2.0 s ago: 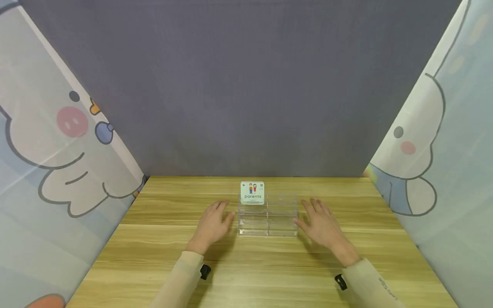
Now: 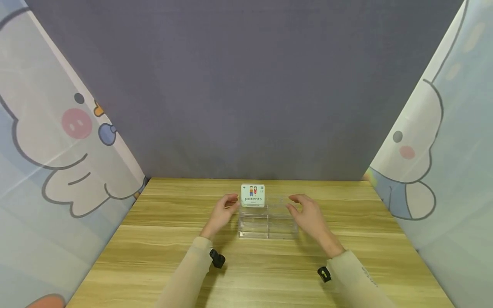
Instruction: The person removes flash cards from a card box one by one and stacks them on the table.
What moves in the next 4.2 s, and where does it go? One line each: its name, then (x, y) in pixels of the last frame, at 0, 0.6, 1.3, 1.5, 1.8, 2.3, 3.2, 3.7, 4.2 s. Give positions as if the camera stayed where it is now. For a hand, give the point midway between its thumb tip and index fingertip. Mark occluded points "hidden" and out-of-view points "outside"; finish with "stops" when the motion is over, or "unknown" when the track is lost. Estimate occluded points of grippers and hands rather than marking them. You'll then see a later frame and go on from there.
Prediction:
right hand: (289, 205) (289, 204) (285, 201) (281, 201) (279, 199) (275, 198) (268, 191) (265, 188) (260, 189)

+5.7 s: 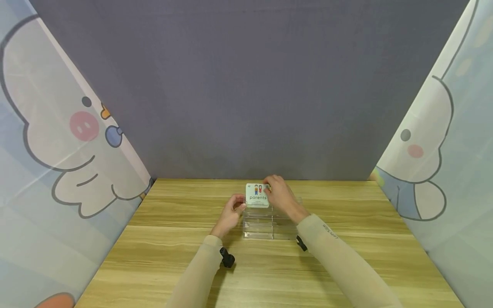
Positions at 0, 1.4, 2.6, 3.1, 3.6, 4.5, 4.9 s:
"parents" flash card: (257, 195) (263, 189) (269, 188) (273, 190) (276, 192) (280, 199) (281, 205)
right hand: (263, 189) (269, 181) (277, 180) (282, 182) (284, 183) (289, 191) (290, 197)

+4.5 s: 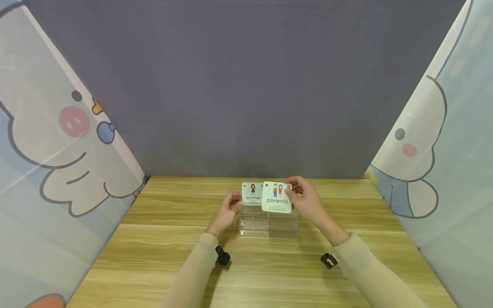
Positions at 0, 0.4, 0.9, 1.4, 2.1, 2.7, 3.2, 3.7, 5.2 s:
"parents" flash card: (277, 197) (278, 203) (279, 210) (280, 216) (281, 227) (280, 237) (282, 242) (283, 248) (281, 258)
right hand: (286, 189) (287, 195) (287, 203) (288, 209) (288, 221) (287, 230) (288, 236) (288, 241) (287, 254)

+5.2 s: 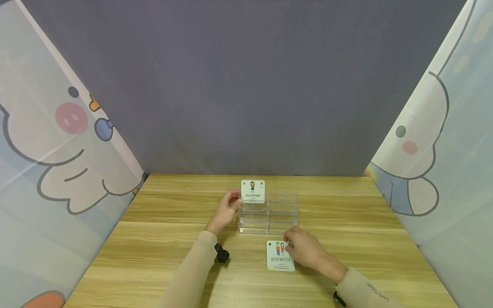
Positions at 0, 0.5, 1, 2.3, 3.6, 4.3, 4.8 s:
right hand: (286, 252) (287, 255) (286, 244) (279, 216) (270, 193) (262, 185) (258, 186)

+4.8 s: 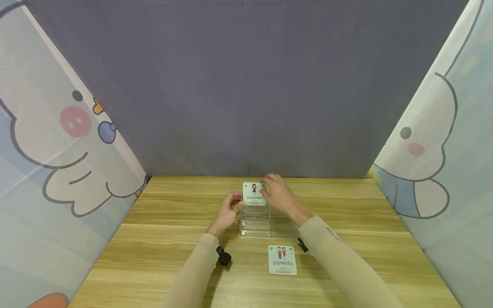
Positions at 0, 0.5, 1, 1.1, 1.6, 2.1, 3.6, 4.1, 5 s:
"mother" flash card: (254, 193) (254, 193) (254, 192) (254, 192) (255, 192) (255, 191) (259, 183) (259, 185) (262, 186)
right hand: (260, 188) (258, 188) (259, 187) (259, 187) (259, 187) (259, 186) (264, 178) (263, 178) (268, 179)

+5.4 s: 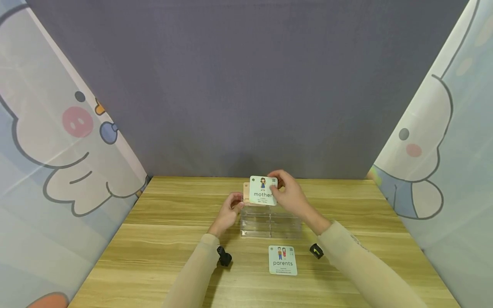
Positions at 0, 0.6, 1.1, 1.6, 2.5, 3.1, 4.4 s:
"mother" flash card: (263, 191) (267, 195) (272, 202) (274, 208) (275, 223) (280, 233) (282, 247)
right hand: (269, 184) (274, 188) (280, 195) (282, 202) (282, 217) (286, 227) (286, 242)

